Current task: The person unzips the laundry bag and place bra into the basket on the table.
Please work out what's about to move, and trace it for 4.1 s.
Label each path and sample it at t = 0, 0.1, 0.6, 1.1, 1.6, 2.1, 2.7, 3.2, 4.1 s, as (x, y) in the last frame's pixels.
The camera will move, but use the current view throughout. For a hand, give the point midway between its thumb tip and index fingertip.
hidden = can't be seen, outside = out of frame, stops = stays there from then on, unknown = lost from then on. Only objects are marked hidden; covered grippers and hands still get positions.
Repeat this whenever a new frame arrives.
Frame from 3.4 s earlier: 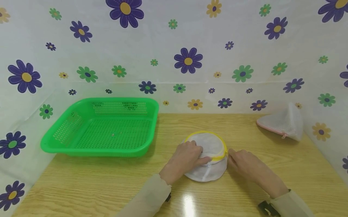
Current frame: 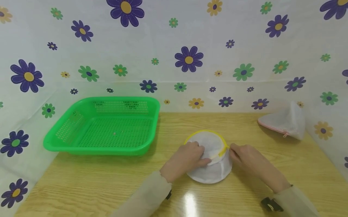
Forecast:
left hand: (197, 156) (197, 156) (197, 155) (197, 155) (198, 155) (198, 155) (200, 153) (189, 142) (204, 157)
right hand: (223, 151) (223, 151) (221, 152) (222, 153) (220, 155) (220, 157) (218, 161) (225, 163) (226, 157)

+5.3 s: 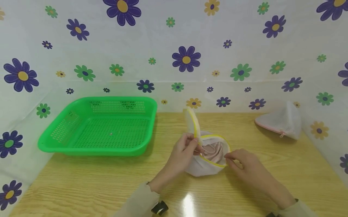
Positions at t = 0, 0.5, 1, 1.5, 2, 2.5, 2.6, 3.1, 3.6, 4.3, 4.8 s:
white mesh laundry bag with yellow zipper: (206, 154) (201, 150) (204, 149) (208, 147) (206, 149) (207, 148) (206, 148) (207, 148) (208, 148) (219, 136) (219, 136)
pale pink satin bra: (213, 151) (209, 151) (215, 153) (217, 152) (218, 146) (224, 142) (225, 141) (226, 146) (230, 144) (235, 136) (239, 130)
left hand: (191, 138) (176, 142) (185, 157) (195, 152) (183, 154) (186, 153) (186, 153) (187, 154) (188, 154) (142, 142) (123, 150)
right hand: (217, 156) (202, 153) (207, 155) (210, 152) (218, 143) (226, 136) (227, 134) (230, 141) (234, 138) (241, 131) (243, 125)

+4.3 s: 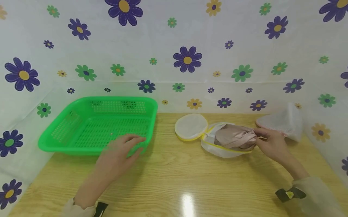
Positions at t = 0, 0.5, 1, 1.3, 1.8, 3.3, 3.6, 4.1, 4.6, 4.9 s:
pale pink satin bra: (235, 137) (240, 131) (243, 121) (246, 113) (234, 106) (157, 100) (144, 109) (137, 123) (130, 130) (119, 134)
left hand: (142, 142) (124, 150) (122, 150) stops
right hand: (242, 132) (245, 126) (247, 119) (248, 113) (238, 104) (167, 99) (156, 104) (147, 117) (144, 118) (155, 119)

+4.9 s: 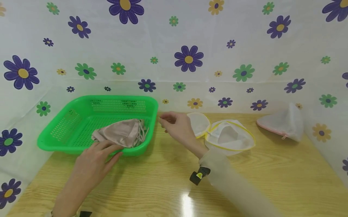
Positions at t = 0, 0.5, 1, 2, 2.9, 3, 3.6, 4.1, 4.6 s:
white mesh laundry bag with yellow zipper: (223, 136) (223, 132) (215, 132) (199, 126) stops
white mesh laundry bag with pink zipper: (284, 124) (284, 124) (284, 124) (284, 124) (279, 124) (277, 127) (272, 150) (240, 157) (207, 165)
left hand: (121, 149) (121, 149) (121, 149) (121, 149) (121, 149) (121, 149) (121, 149) (121, 149) (128, 149)
right hand: (155, 118) (201, 136) (201, 143) (210, 119) (278, 122) (278, 125) (270, 137) unknown

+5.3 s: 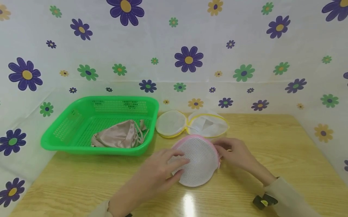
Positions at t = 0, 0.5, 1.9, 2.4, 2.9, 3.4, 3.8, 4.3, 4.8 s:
left hand: (179, 163) (192, 157) (193, 161) (193, 161) (192, 161) (192, 162) (191, 165) stops
right hand: (204, 144) (204, 146) (206, 173) (205, 174) (208, 173) (207, 167) stops

